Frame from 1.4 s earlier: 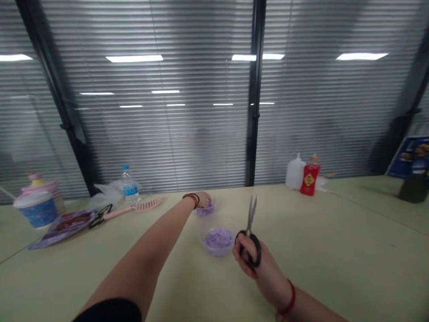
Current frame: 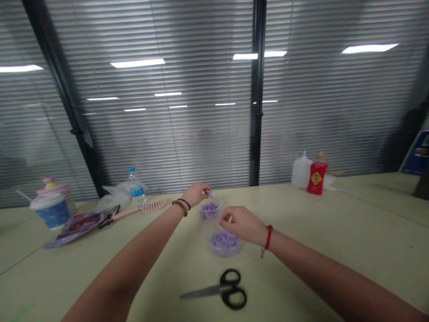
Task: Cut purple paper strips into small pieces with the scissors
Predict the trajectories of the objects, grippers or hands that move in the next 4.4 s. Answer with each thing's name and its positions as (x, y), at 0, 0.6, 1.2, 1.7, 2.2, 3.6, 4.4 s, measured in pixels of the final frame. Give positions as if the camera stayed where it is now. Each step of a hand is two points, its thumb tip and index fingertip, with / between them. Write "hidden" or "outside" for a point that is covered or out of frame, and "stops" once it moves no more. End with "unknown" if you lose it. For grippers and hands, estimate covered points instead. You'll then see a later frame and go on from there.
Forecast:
purple paper strip: (209, 193) (210, 197) (215, 196) (219, 196) (222, 186) (216, 228) (206, 235)
left hand: (208, 196)/(211, 192) (210, 201)/(211, 195) (219, 199)/(222, 196) (218, 200)/(221, 197) (203, 191)/(203, 190) (172, 198)/(173, 200) (207, 236)/(205, 250)
right hand: (222, 222)/(222, 226) (214, 201)/(214, 198) (218, 197)/(220, 202) (224, 196)/(224, 196) (241, 181)/(244, 187) (239, 200)/(242, 204) (233, 300)/(232, 288)

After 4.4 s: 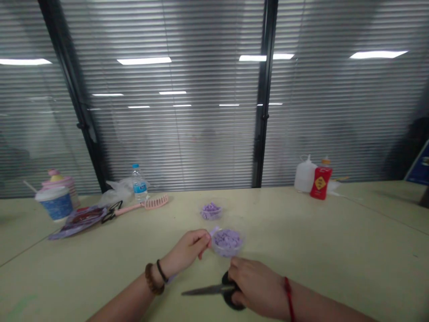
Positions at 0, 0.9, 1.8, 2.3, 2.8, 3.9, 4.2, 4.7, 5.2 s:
black-handled scissors: (220, 289) (232, 258) (230, 260) (230, 261) (230, 261) (232, 254) stops
purple paper strip: (210, 234) (203, 234) (210, 251) (210, 248) (210, 249) (205, 234) (211, 243) (213, 245) (210, 240)
left hand: (211, 235)/(208, 249) (202, 236)/(202, 250) (212, 249)/(206, 267) (210, 247)/(204, 265) (211, 249)/(206, 267) (202, 234)/(200, 247) (208, 243)/(206, 255) (210, 245)/(207, 259) (207, 242)/(205, 253)
right hand: (235, 300)/(234, 289) (246, 265)/(241, 284) (229, 270)/(239, 287) (229, 273)/(238, 284) (228, 269)/(237, 282) (232, 253)/(237, 278) (231, 258)/(235, 280) (231, 256)/(236, 276) (229, 258)/(237, 275)

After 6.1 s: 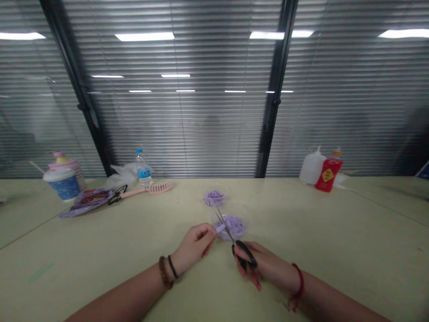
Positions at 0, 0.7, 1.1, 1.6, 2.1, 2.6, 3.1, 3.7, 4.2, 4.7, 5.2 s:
purple paper strip: (219, 230) (212, 225) (208, 218) (217, 230) (216, 224) (211, 219) (217, 226) (217, 224) (211, 219) (209, 217) (216, 227)
left hand: (217, 230)/(213, 242) (209, 228)/(206, 237) (206, 222)/(204, 231) (214, 232)/(210, 241) (211, 227)/(208, 236) (207, 221)/(205, 230) (213, 227)/(211, 236) (213, 226)/(211, 235) (208, 222)/(202, 233) (206, 220)/(200, 232) (213, 228)/(207, 238)
right hand: (231, 246)/(237, 261) (232, 248)/(236, 265) (232, 250)/(237, 270) (230, 251)/(236, 266) (235, 241)/(239, 260) stops

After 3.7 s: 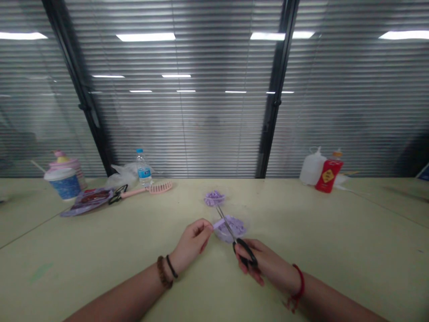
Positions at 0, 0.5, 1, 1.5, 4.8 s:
black-handled scissors: (235, 240) (235, 240) (234, 244) (234, 244) (289, 246)
purple paper strip: (217, 224) (210, 219) (209, 217) (216, 227) (214, 229)
left hand: (213, 226)/(211, 235) (208, 222)/(202, 233) (205, 220)/(200, 232) (213, 229)/(207, 238) (211, 227)/(207, 234)

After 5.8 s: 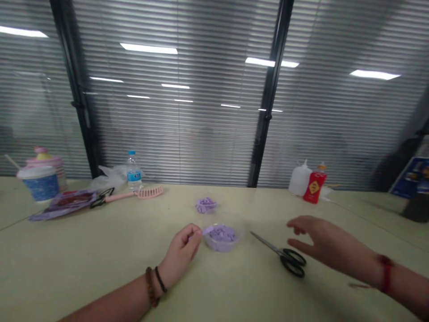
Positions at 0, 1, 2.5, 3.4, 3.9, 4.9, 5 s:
black-handled scissors: (280, 252) (226, 252) (224, 265) (234, 251) (232, 256) (230, 259) (230, 259)
purple paper strip: (206, 231) (202, 226) (211, 244) (213, 234) (207, 229) (214, 241) (214, 241)
left hand: (202, 231)/(199, 243) (198, 225)/(197, 239) (210, 246)/(202, 253) (206, 236)/(201, 244) (201, 230)/(197, 241) (209, 240)/(204, 250) (209, 241)/(204, 250)
right hand: (292, 241)/(291, 231) (240, 273)/(226, 280) (220, 272)/(225, 294) (232, 254)/(234, 280) (230, 257)/(231, 286) (229, 262)/(230, 290) (229, 262)/(230, 290)

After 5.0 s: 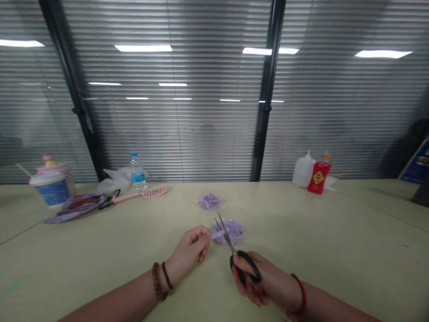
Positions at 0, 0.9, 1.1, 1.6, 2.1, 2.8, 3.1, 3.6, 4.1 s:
purple paper strip: (217, 234) (211, 223) (216, 234) (216, 236) (213, 229) (216, 237) stops
left hand: (212, 234)/(209, 243) (207, 226)/(204, 236) (214, 233)/(209, 243) (215, 235)/(210, 244) (210, 230)/(206, 240) (214, 237)/(208, 245) stops
right hand: (232, 252)/(235, 279) (231, 252)/(236, 280) (226, 260)/(237, 288) (225, 262)/(235, 284) (230, 252)/(236, 271) (224, 265)/(236, 287) (224, 266)/(237, 289) (228, 257)/(236, 279) (226, 264)/(236, 285)

